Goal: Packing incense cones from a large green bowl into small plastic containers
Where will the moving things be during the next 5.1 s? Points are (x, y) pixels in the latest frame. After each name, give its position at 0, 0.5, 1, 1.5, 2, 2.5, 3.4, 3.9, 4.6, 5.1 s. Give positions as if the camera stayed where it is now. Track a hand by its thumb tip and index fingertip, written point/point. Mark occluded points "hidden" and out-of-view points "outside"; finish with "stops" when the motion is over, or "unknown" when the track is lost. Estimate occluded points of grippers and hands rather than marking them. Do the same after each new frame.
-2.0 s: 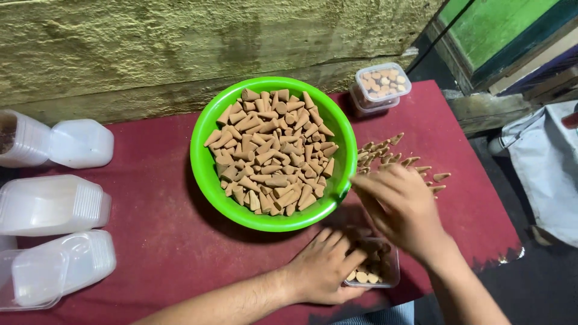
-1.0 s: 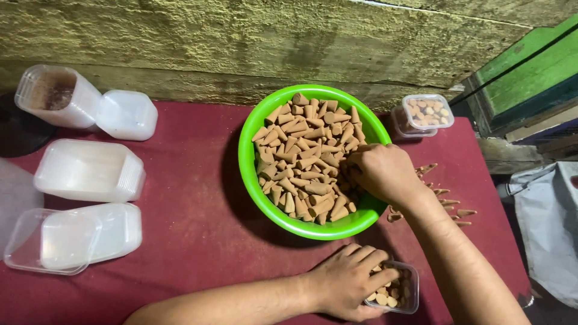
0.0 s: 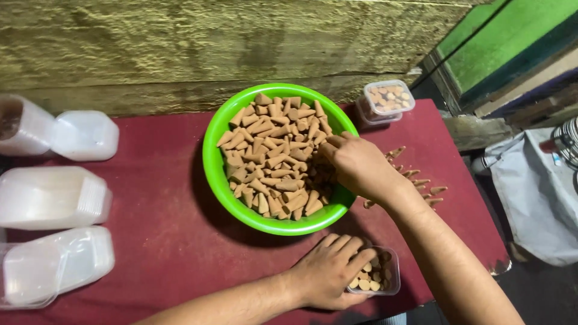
clear plastic container of incense cones: (372, 271) (377, 269) (378, 269) (377, 268) (376, 269) (377, 268) (375, 269) (378, 269) (378, 272) (354, 270)
tan incense cone: hidden (400, 227) (399, 275) (385, 271) (382, 272) hidden hidden hidden hidden hidden
left hand: (370, 296)/(375, 253) (385, 311)/(372, 253) (383, 299)/(385, 248) (384, 299)/(390, 249) (384, 298)/(388, 250) (374, 297)/(384, 249) (379, 299)/(383, 248) (383, 300)/(384, 249) (377, 298)/(387, 251) (350, 294)/(353, 248)
right hand: (344, 160)/(334, 161) (405, 236)/(407, 225) (407, 290)/(403, 278) (394, 282)/(388, 272) (393, 286)/(387, 279) (380, 300)/(378, 285) (375, 283)/(378, 272) (375, 286)/(380, 276) (392, 278)/(386, 268) (369, 283)/(368, 270)

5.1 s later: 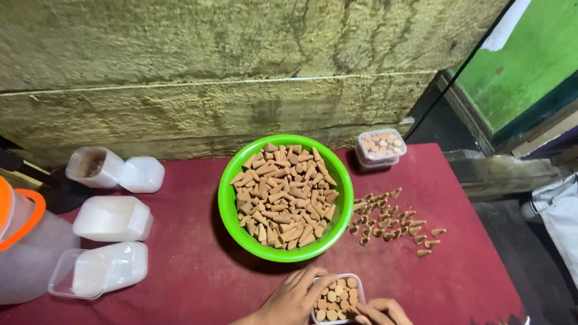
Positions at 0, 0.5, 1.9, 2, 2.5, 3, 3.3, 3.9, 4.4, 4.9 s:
tan incense cone: hidden hidden hidden hidden hidden hidden hidden (390, 236) (396, 250) (372, 281)
left hand: (331, 322)/(335, 277) (324, 312)/(320, 288) (324, 320)/(328, 271) (324, 319)/(328, 271) (325, 322)/(330, 278) outside/(294, 287) (236, 317)/(230, 299) (235, 321)/(228, 304) (242, 318)/(233, 301) (248, 316)/(242, 299)
right hand: (357, 317)/(358, 304) (365, 302)/(359, 294) (368, 290)/(369, 282) (353, 297)/(354, 286) (345, 281)/(338, 268) (369, 272)/(367, 262) (395, 263)/(398, 251) (390, 245)/(391, 237) (404, 255)/(404, 248) (380, 288)/(374, 272)

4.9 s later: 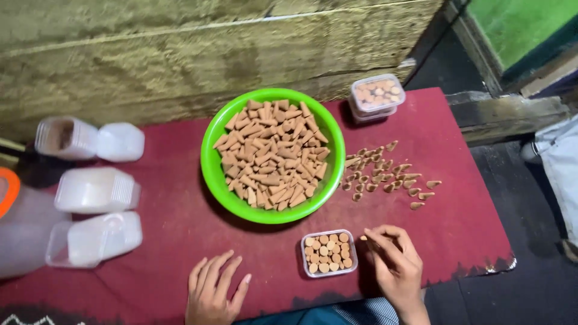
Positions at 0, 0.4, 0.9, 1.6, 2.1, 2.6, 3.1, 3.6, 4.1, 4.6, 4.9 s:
tan incense cone: (365, 238) (342, 249) hidden hidden hidden hidden hidden (331, 251) stops
tan incense cone: hidden hidden hidden hidden hidden hidden hidden (355, 197) (356, 188) (341, 236) (328, 237)
left hand: (247, 275)/(240, 260) (272, 279)/(268, 264) (322, 279)/(319, 256) (326, 275)/(328, 255) (325, 271)/(325, 258) (328, 275)/(325, 255) (327, 276)/(325, 260) (319, 284)/(309, 250) (243, 275)/(231, 255) stops
right hand: (373, 244)/(367, 230) (355, 257)/(345, 245) (335, 256)/(338, 237) (336, 253)/(337, 244) (332, 258)/(333, 247) (337, 263)/(334, 242) (339, 262)/(338, 243) (372, 240)/(378, 222) (354, 198)/(358, 191) (355, 244)/(347, 232) (338, 249)/(337, 235)

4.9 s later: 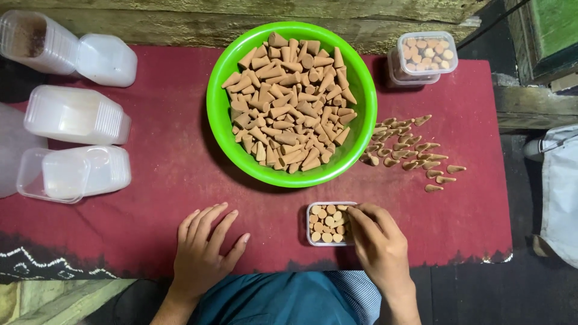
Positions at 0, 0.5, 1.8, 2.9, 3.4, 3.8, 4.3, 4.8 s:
tan incense cone: (343, 209) (342, 209) (343, 213) (332, 211) (342, 210) hidden hidden hidden
left hand: (246, 236)/(236, 214) (245, 236)/(236, 214) (241, 232)/(230, 217) (244, 231)/(235, 213) (244, 230)/(236, 214) (279, 241)/(275, 221) (338, 246)/(352, 205) (344, 248)/(350, 207)
right hand: (350, 223)/(353, 208) (358, 223)/(348, 209) (362, 223)/(357, 212) (347, 220)/(340, 205) (355, 218)/(346, 206) (367, 222)/(361, 209) (338, 249)/(361, 215) (339, 248)/(362, 215)

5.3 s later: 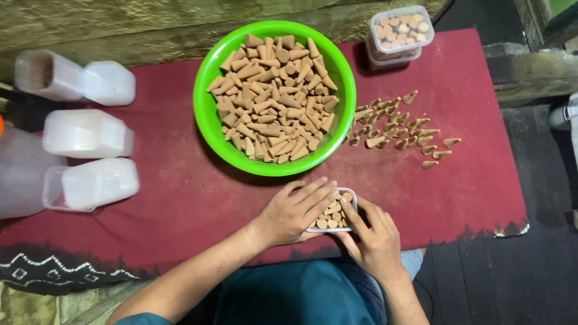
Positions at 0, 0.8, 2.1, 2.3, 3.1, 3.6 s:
clear plastic container of incense cones: (330, 210) outside outside (308, 324) (266, 244) (290, 214)
tan incense cone: (333, 209) outside outside (317, 324) (268, 244) (295, 214)
left hand: (332, 231)/(335, 192) outside outside outside (229, 255)/(247, 239) (97, 225)/(26, 206)
right hand: (335, 227)/(344, 200) outside outside outside/(292, 297) (261, 236)/(252, 226) (296, 216)/(299, 187)

